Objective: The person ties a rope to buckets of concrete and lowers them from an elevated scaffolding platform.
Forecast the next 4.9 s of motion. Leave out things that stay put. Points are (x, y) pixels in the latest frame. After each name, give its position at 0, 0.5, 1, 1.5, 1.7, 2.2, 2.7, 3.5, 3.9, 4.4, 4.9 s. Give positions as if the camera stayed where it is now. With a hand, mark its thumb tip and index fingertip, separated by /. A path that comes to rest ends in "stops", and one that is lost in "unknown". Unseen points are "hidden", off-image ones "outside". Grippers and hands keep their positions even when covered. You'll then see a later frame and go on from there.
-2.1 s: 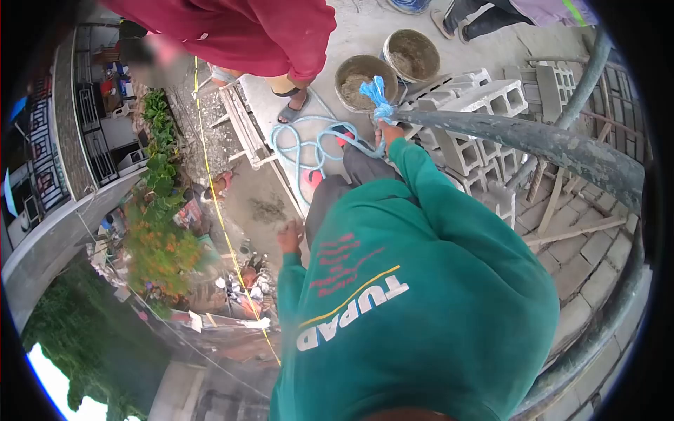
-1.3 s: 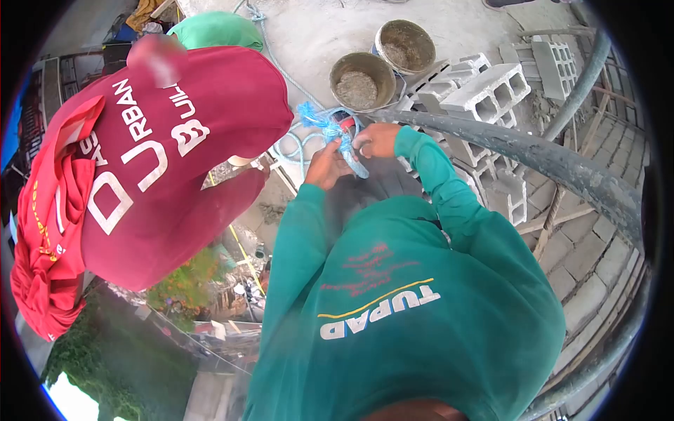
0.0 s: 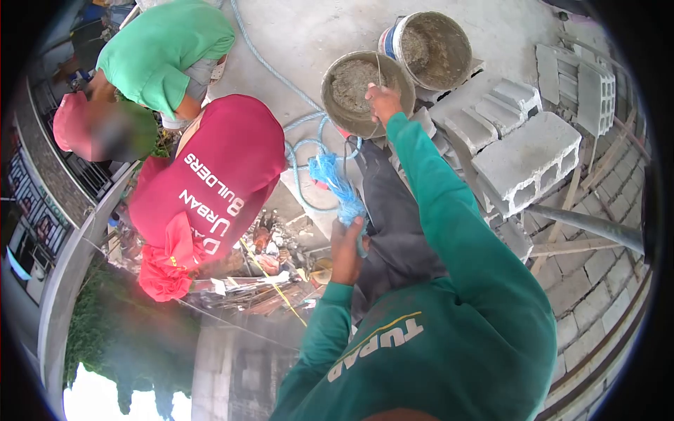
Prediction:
blue rope with knotted end and metal hook: (350, 206) (343, 201) (335, 146) (327, 165) (326, 169) (325, 181) (327, 182) (312, 205) (301, 167) (304, 160) (298, 150)
cement-coated bucket: (366, 94) (349, 79) (345, 76) (352, 83) (352, 83) (352, 83) (352, 83) (352, 83) (341, 81) stops
white cement bucket with blue label: (431, 51) (431, 51) (431, 51) (436, 48) (442, 48) (436, 58) (427, 59) (411, 31) (397, 22) (405, 26) (405, 32)
left hand: (355, 219)/(354, 211) (350, 212)/(348, 208) (343, 153)/(341, 157) (333, 170)/(332, 170) (330, 172)/(332, 176) (328, 185)/(330, 184) (333, 187)/(332, 185) (323, 214)/(324, 207) (307, 171)/(327, 162) (309, 163)/(331, 153) (296, 154)/(320, 151)
right hand: (371, 84)/(370, 97) (340, 84)/(348, 87) (350, 74)/(354, 87) (384, 46)/(382, 41) (384, 47)/(384, 43) (400, 53)/(398, 40) (423, 42)/(424, 26) (413, 26)/(418, 25) (382, 40)/(378, 38) (383, 41)/(377, 40) (372, 44)/(369, 52)

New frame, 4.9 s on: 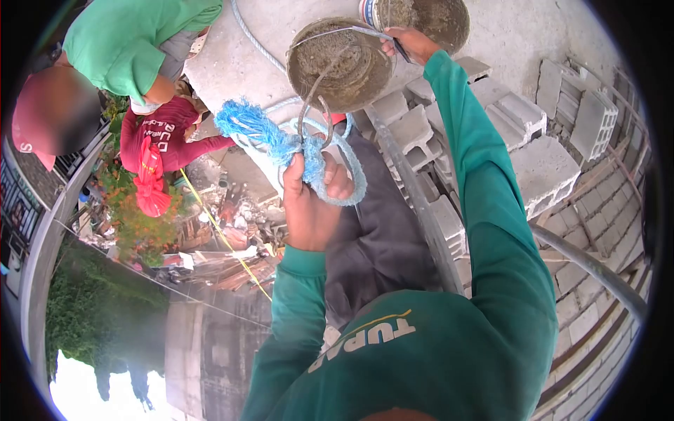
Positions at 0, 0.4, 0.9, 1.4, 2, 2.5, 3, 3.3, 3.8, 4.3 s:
blue rope with knotted end and metal hook: (295, 151) (285, 145) (287, 175) (344, 159) (338, 147) (313, 182) (411, 218) (409, 240) (414, 251) (398, 276)
cement-coated bucket: (340, 64) (338, 64) (340, 64) (339, 62) (339, 61) (339, 62) (328, 91) (321, 107) (305, 146) (294, 178)
white cement bucket with blue label: (423, 23) (421, 27) (419, 26) (422, 27) (421, 26) (416, 23) (389, 75) (374, 130) (357, 209) (351, 262)
left hand: (292, 156)/(323, 155) (283, 151)/(311, 129) (284, 181)/(308, 155) (354, 166)/(362, 149) (340, 162)/(333, 140) (308, 196)/(300, 168) (397, 282)/(382, 242) (402, 313)/(388, 280) (339, 324)/(323, 307) (337, 308)/(343, 305)
right hand: (386, 29)/(379, 37) (376, 32)/(371, 32) (386, 29)/(376, 32) (386, 36)/(379, 45) (394, 47)/(390, 51) (394, 58)/(401, 55) (420, 145)/(375, 155) (431, 180)/(389, 197) (444, 236)/(393, 255) (360, 255)/(382, 278)

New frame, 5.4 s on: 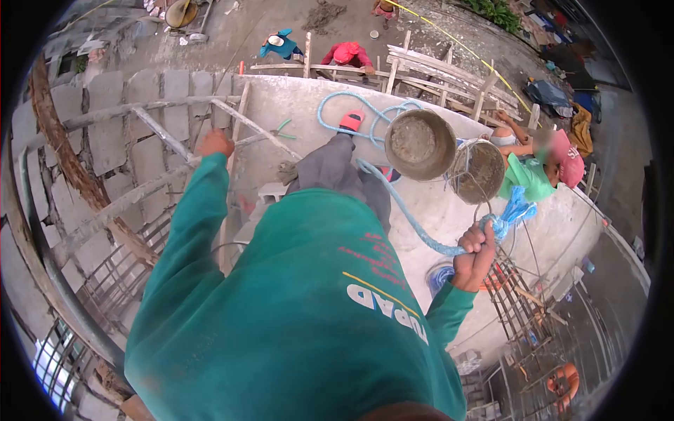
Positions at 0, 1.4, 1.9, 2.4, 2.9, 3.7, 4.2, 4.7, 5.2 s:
blue rope with knotted end and metal hook: (493, 226) (468, 180) (463, 189) (458, 198) (448, 188) (446, 180) (441, 181) (438, 176) (431, 168)
cement-coated bucket: (419, 144) (373, 123) (373, 126) (373, 128) (362, 122) (360, 109) (363, 110) (358, 112) (352, 104)
white cement bucket with blue label: (476, 172) (437, 142) (431, 153) (427, 163) (423, 149) (416, 141) (419, 145) (419, 142) (413, 129)
left hand: (231, 143)/(218, 133) (218, 149)/(218, 149) (219, 151)/(219, 149) (219, 149)/(218, 147) (218, 152)/(218, 148) (278, 146)/(280, 137) (279, 142)/(271, 146) (257, 133)/(260, 138) (242, 135)/(228, 133)
right hand: (492, 223)/(481, 225) (466, 178)/(453, 182) unknown

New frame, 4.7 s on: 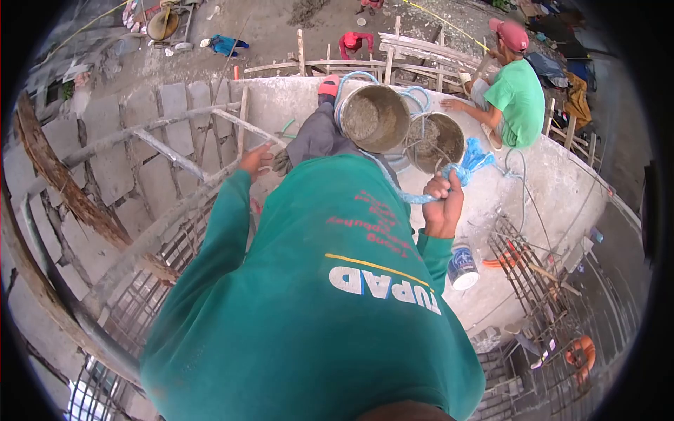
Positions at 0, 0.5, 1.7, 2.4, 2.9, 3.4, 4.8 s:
blue rope with knotted end and metal hook: (455, 175) (447, 168) (441, 157) (435, 139) (435, 139) (436, 141) (422, 135)
cement-coated bucket: (373, 118) (366, 110) (357, 99) (350, 83) (345, 84) (341, 88) (341, 77)
white cement bucket with blue label: (435, 143) (427, 131) (417, 116) (408, 94) (406, 90) (402, 94) (395, 82)
left hand: (270, 144)/(272, 148) (253, 147)/(237, 145) (251, 167)/(238, 163) (249, 173)/(239, 171) (246, 180)/(239, 181) (209, 113)/(192, 106) (169, 145)/(172, 151)
right hand: (455, 170)/(445, 174) (445, 164)/(434, 167) (443, 155)/(431, 158) (436, 139)/(424, 141) (438, 138)/(425, 140) (439, 140)/(426, 140) (424, 138)/(414, 136)

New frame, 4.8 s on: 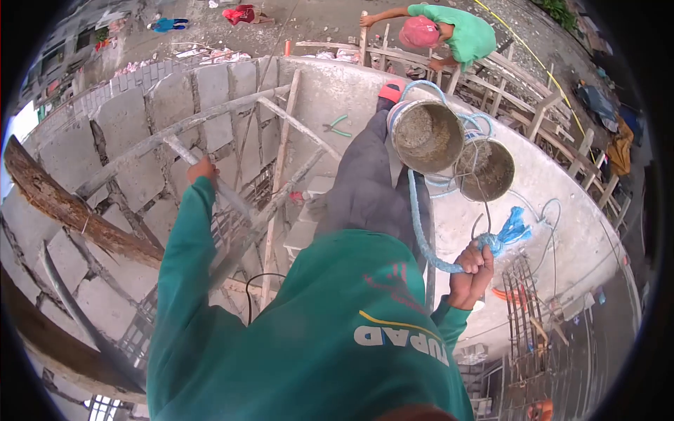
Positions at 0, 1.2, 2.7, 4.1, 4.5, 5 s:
blue rope with knotted end and metal hook: (488, 244) (486, 248) (494, 237) (489, 194) (485, 202) (483, 208)
cement-coated bucket: (427, 137) (443, 151) (438, 140) (400, 82) (404, 87) (408, 93)
white cement bucket with blue label: (483, 169) (496, 186) (493, 176) (477, 112) (476, 127) (473, 141)
right hand: (488, 246)/(480, 243) (482, 250)/(477, 250) (492, 240)/(485, 240) (488, 205)/(480, 201) (481, 211)/(475, 206) (481, 216)/(475, 212)

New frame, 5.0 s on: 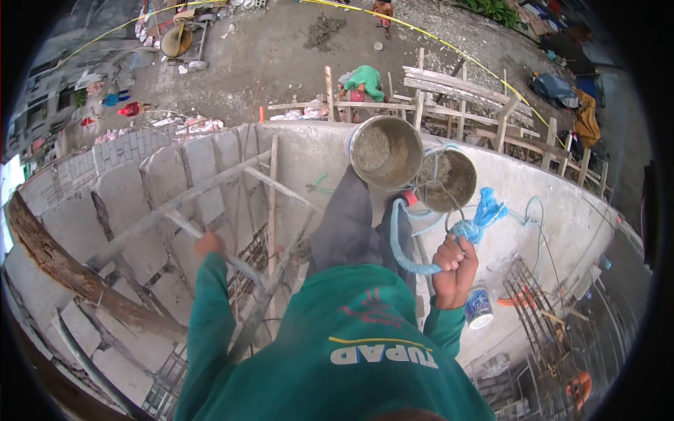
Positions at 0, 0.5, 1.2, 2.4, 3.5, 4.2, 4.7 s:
blue rope with knotted end and metal hook: (464, 232) (467, 233) hidden (463, 197) (407, 77) (389, 78) (387, 62)
cement-coated bucket: (385, 152) (388, 154) hidden (376, 139) (343, 79) (338, 91) (340, 80)
white cement bucket with blue label: (445, 179) (448, 180) hidden (435, 155) (387, 71) (378, 87) (379, 91)

